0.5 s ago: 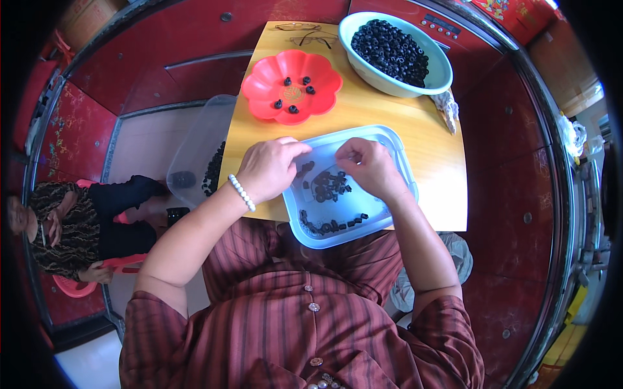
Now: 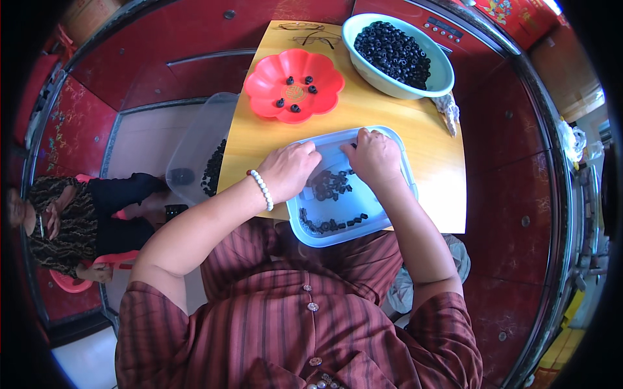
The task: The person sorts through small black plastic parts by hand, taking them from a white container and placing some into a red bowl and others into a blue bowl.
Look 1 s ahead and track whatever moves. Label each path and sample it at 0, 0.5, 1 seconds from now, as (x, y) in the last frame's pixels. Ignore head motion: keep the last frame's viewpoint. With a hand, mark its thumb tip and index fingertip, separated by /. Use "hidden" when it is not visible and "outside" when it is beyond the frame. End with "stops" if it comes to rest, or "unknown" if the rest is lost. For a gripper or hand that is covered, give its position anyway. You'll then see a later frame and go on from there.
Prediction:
right hand: (352, 145)/(366, 144) (359, 142)/(363, 139) (403, 157)/(405, 147)

